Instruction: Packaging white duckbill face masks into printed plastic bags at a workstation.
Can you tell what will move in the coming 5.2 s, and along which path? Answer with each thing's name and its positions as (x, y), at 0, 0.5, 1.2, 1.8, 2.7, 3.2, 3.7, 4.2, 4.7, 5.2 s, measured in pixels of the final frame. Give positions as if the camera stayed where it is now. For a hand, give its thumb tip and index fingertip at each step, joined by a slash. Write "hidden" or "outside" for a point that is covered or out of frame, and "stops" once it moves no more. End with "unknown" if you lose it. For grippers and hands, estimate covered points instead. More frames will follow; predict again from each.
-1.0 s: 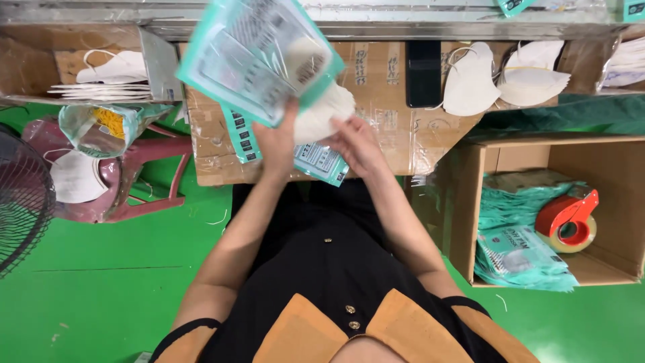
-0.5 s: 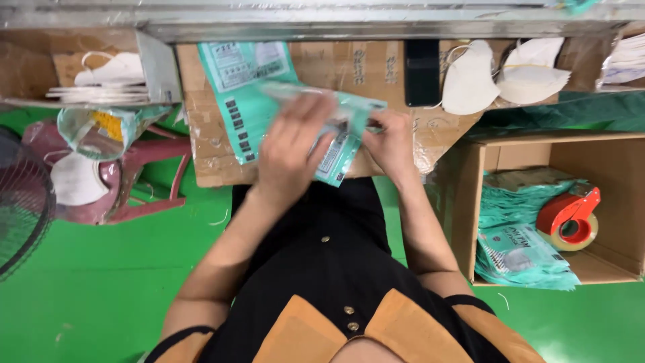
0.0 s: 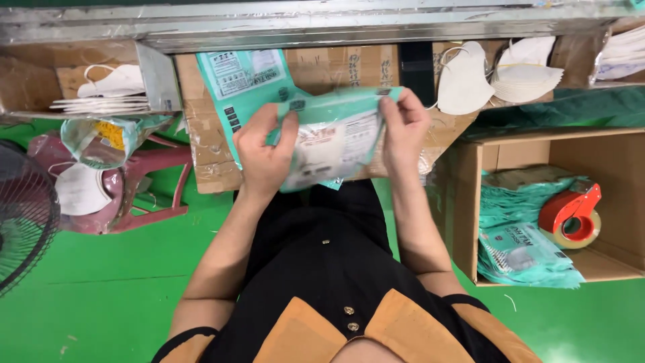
teal printed plastic mask bag: (338, 136) (336, 145) outside stops
teal printed plastic mask bag: (324, 160) (324, 160) (312, 141) (247, 86) (253, 94) (252, 88) (259, 94) stops
stack of teal printed bags: (245, 93) (245, 93) (245, 93) (252, 116) (252, 115) (254, 106) stops
left hand: (294, 116)/(291, 109) (313, 130)/(312, 120) (286, 158)/(269, 127) (236, 111)/(203, 90) (250, 133)/(221, 115) (243, 102)/(205, 84) (200, 52)/(142, 8) (167, 2)/outside outside outside
right hand: (383, 99)/(382, 100) (363, 115)/(362, 111) (339, 117)/(349, 70) (296, 70)/(299, 62) (307, 94)/(309, 81) (281, 88)/(293, 60) (339, 74)/(325, 66) (332, 76)/(317, 67) (334, 75)/(319, 64) (377, 87)/(391, 64)

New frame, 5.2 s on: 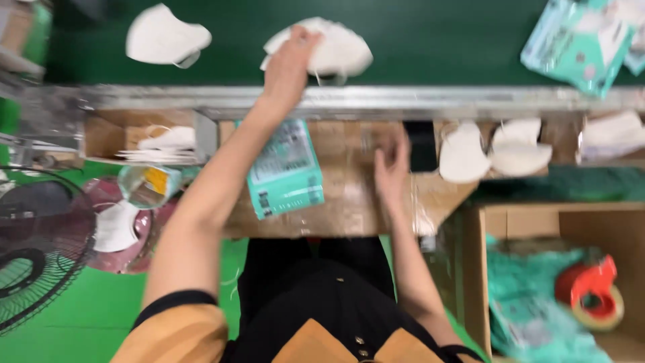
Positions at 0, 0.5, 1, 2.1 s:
teal printed plastic mask bag: (282, 159) (282, 159) (282, 159) (275, 134)
bunch of white duckbill masks: (321, 48) (386, 149) (377, 162) (296, 174)
left hand: (304, 64)/(316, 41) (372, 191)/(357, 128) (371, 191)/(360, 140) (284, 160)/(282, 154)
right hand: (375, 147)/(387, 129) (374, 184)/(405, 140) (364, 186)/(400, 147) (313, 169)/(319, 164)

